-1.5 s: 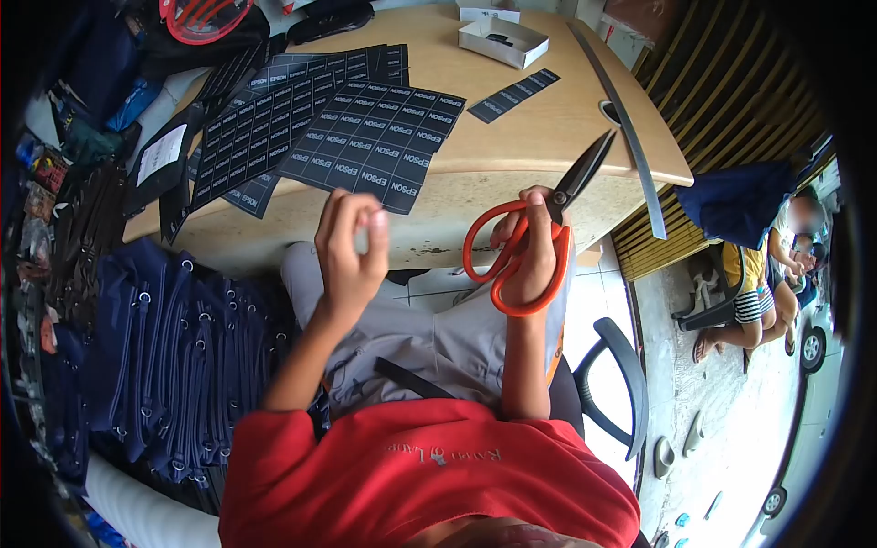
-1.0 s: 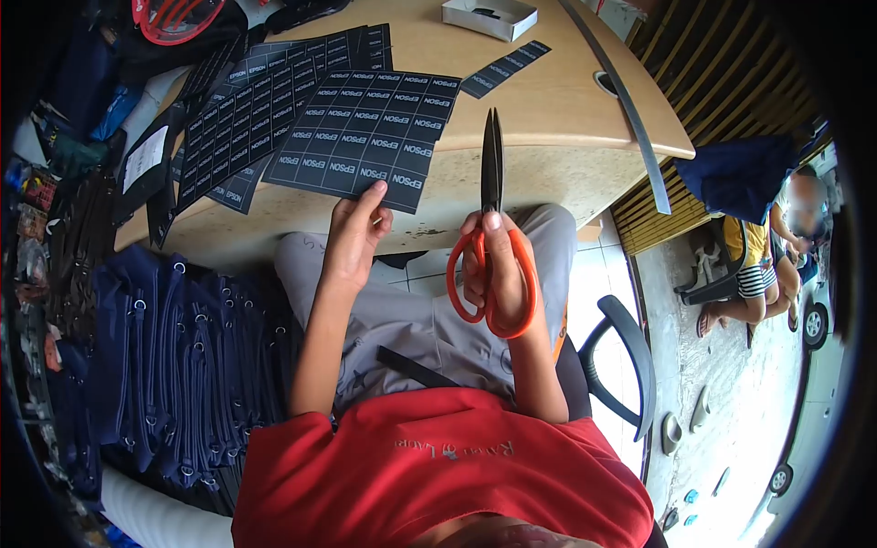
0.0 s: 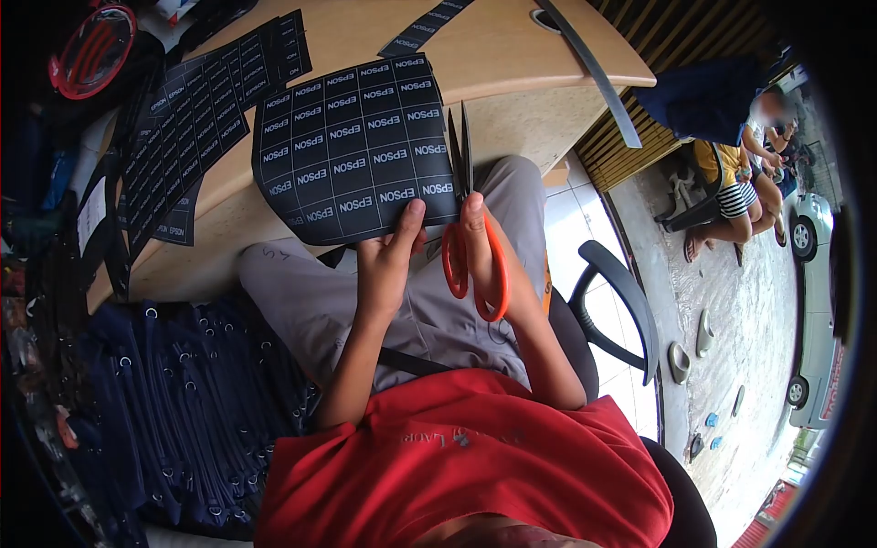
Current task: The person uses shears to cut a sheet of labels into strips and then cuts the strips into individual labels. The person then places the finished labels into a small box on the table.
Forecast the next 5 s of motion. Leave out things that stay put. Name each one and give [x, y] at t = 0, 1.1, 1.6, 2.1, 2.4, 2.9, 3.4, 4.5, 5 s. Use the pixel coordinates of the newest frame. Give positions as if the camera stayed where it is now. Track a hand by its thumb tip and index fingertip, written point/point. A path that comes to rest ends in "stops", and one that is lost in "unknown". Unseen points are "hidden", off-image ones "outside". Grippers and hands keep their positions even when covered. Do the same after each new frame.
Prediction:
orange-handled shears: [467, 215] [464, 212] [463, 214] [460, 217] [457, 220] [453, 223] [452, 224] [460, 227] [471, 262]
black EPSON label sheet: [359, 148] [359, 160] [358, 163] [352, 168] [345, 169] [343, 171] [340, 173] [340, 175] [341, 168]
left hand: [415, 201]/[416, 204] [423, 219]/[423, 216] [422, 219]/[421, 219] [417, 223]/[418, 217] [412, 224]/[412, 218] [410, 226]/[411, 224] [409, 227]/[409, 223] [409, 231]/[408, 223] [398, 223]/[397, 224]
right hand: [477, 196]/[458, 235] [473, 185]/[445, 228] [472, 186]/[446, 234] [467, 185]/[447, 235] [461, 191]/[446, 235] [456, 197]/[443, 240] [453, 200]/[443, 238] [468, 206]/[455, 251] [498, 245]/[458, 283]

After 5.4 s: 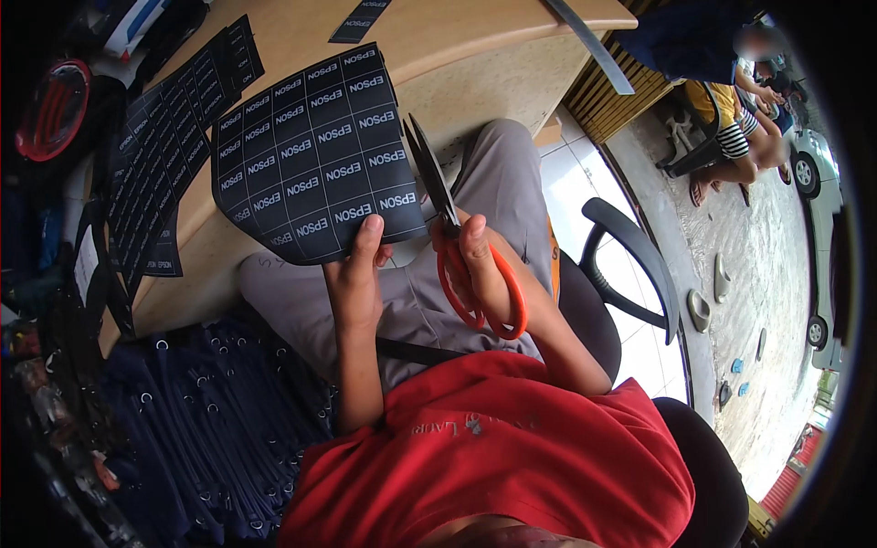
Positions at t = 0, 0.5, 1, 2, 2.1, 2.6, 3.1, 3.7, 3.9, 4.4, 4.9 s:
orange-handled shears: [454, 232] [454, 220] [451, 204] [452, 203] [451, 203] [451, 209] [449, 210] [446, 208] [439, 206] [443, 199] [446, 215]
black EPSON label sheet: [318, 155] [328, 151] [333, 162] [329, 184] [329, 185] [325, 194] [321, 193] [315, 193] [313, 193] [314, 192] [321, 186]
left hand: [374, 217]/[366, 206] [382, 219]/[367, 192] [398, 227]/[393, 210] [402, 239]/[396, 222] [404, 247]/[398, 225] [403, 249]/[394, 220] [397, 249]/[388, 222] [388, 250]/[384, 227] [386, 251]/[384, 228] [382, 252]/[371, 220] [383, 247]/[377, 229]
right hand: [472, 210]/[450, 260] [465, 193]/[446, 244] [457, 166]/[430, 214] [449, 166]/[430, 209] [448, 166]/[431, 207] [444, 173]/[435, 211] [442, 173]/[428, 212] [437, 175]/[426, 214] [430, 176]/[423, 212] [444, 165]/[439, 221] [449, 189]/[440, 238]

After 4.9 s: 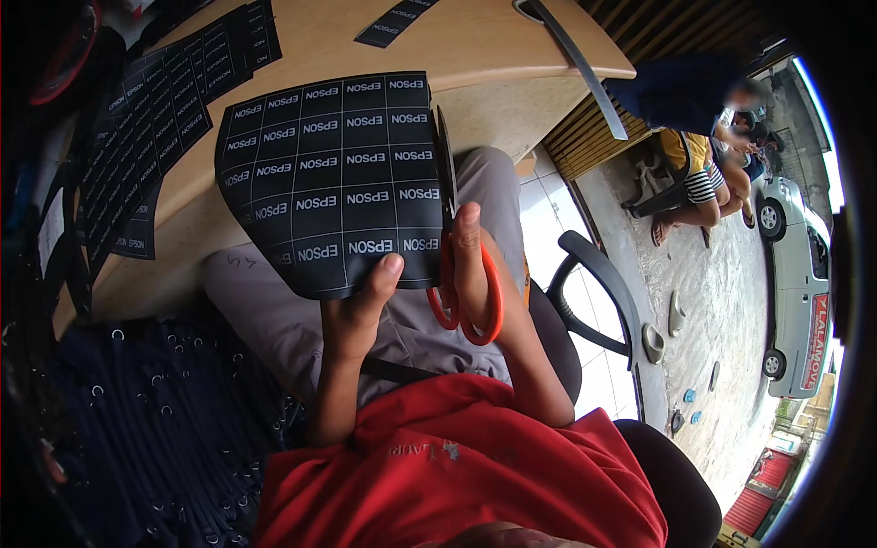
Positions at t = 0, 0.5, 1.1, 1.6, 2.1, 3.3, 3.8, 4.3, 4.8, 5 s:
orange-handled shears: [452, 230] [457, 224] [468, 207] [470, 206] [468, 208] [476, 206] [475, 206] [479, 191] stops
black EPSON label sheet: [334, 182] [343, 185] [348, 196] [350, 201] [351, 200] [352, 177] [367, 178] [374, 183] stops
left hand: [391, 254]/[384, 235] [398, 258]/[388, 237] [412, 277]/[403, 247] [416, 279]/[408, 250] [416, 279]/[410, 262] [387, 271]/[352, 207] [392, 274]/[364, 206] [405, 280]/[372, 211] stops
right hand: [465, 204]/[439, 252] [470, 190]/[432, 231] [480, 168]/[431, 193] [477, 166]/[437, 211] [469, 176]/[440, 212] [507, 176]/[453, 222] [500, 174]/[443, 219] [495, 162]/[452, 217] stops

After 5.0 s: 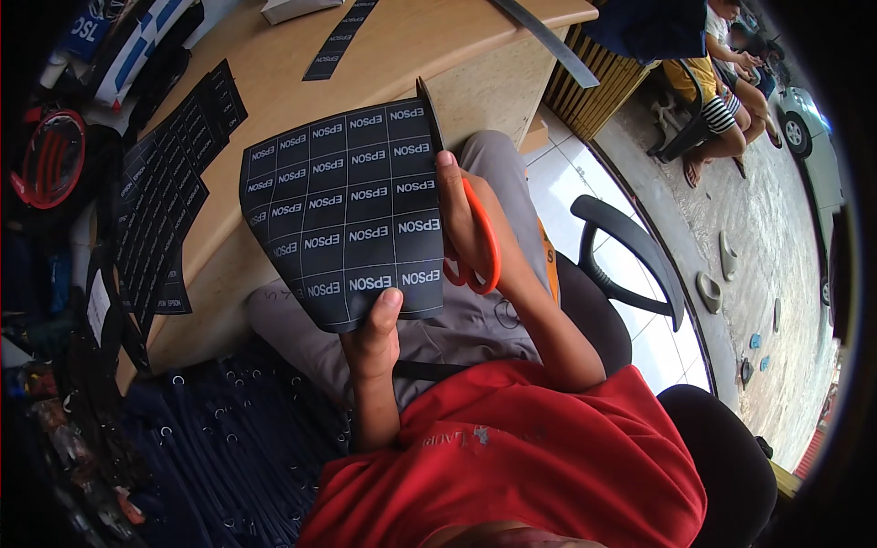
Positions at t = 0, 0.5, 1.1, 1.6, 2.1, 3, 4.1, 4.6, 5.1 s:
orange-handled shears: [448, 184] [473, 201] [436, 270] [444, 246] [449, 251] [449, 301] [452, 107] [429, 163] [392, 100]
black EPSON label sheet: [345, 211] [329, 207] [94, 94] hidden hidden hidden hidden hidden hidden
black EPSON label strip: [340, 37] [340, 37] [340, 37] [340, 37] [355, 27] [313, 79] [357, 158] [357, 180] [350, 143]
left hand: [391, 295]/[354, 236] [355, 282]/[308, 228] [37, 153]/[50, 119] [104, 263]/[102, 270] [336, 82]/[345, 37] [315, 76]/[298, 69] [341, 182]/[342, 171] [339, 228]/[341, 219] [217, 207]/[229, 214]
right hand: [448, 154]/[437, 215] [497, 171]/[455, 212] [422, 263]/[411, 264] [429, 245]/[428, 246] [425, 261]/[427, 237] [437, 329]/[445, 317] [367, 161]/[414, 104] [352, 204]/[378, 133] [333, 134]/[359, 85]

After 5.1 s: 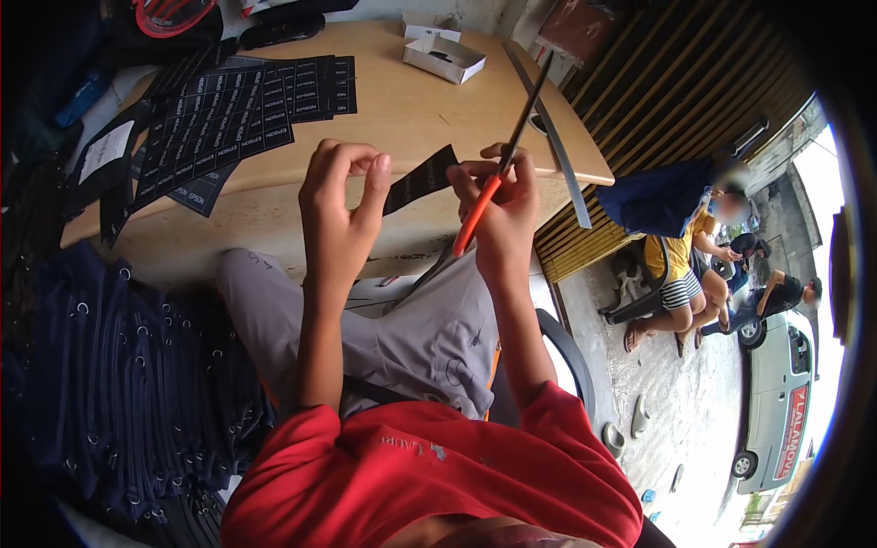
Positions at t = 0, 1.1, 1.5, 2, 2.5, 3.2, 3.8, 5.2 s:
orange-handled shears: [499, 174] [455, 219] [420, 269] [420, 264] [426, 253] [425, 253] [425, 254] [411, 254]
black EPSON label strip: [415, 184] [356, 159] [359, 154] [378, 163] [387, 166] [382, 166] [382, 167] [366, 171]
left hand: [388, 153]/[377, 163] [370, 152]/[373, 164] [375, 151]/[376, 154] [397, 164]/[395, 168] [403, 166]/[401, 169] [405, 166]/[403, 172] [406, 166]/[403, 173] [384, 167]/[388, 174]
right hand: [458, 169]/[486, 155] [442, 206]/[439, 221] [408, 279]/[403, 276] [407, 271]/[402, 270] [418, 264]/[409, 262] [415, 267]/[407, 264] [422, 260]/[409, 267] [422, 256]/[397, 275]

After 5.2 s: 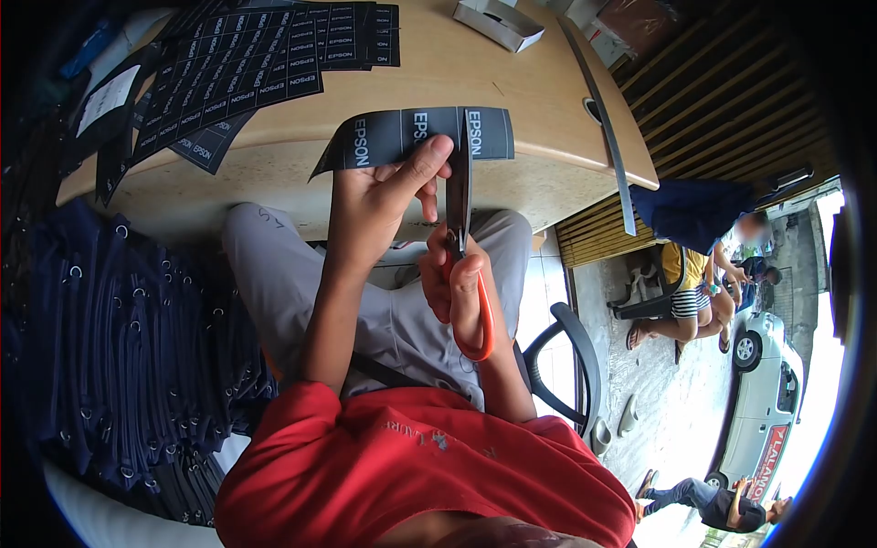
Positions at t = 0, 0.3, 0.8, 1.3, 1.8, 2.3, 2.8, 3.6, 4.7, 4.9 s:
orange-handled shears: [462, 249] [463, 247] [462, 244] [459, 245] [455, 243] [451, 247] [456, 245] [460, 237] [441, 263] [432, 269]
black EPSON label strip: [408, 136] [408, 135] [403, 134] [393, 133] [385, 133] [378, 131] [387, 132] hidden [388, 166] [392, 166]
right hand: [482, 261]/[437, 266] [478, 252]/[437, 267] [471, 244]/[435, 269] [473, 237]/[439, 271] [462, 234]/[430, 273] [470, 273]/[432, 271] [492, 284]/[430, 251] [485, 253]/[439, 255] [493, 306]/[417, 283] [473, 308]/[415, 294]

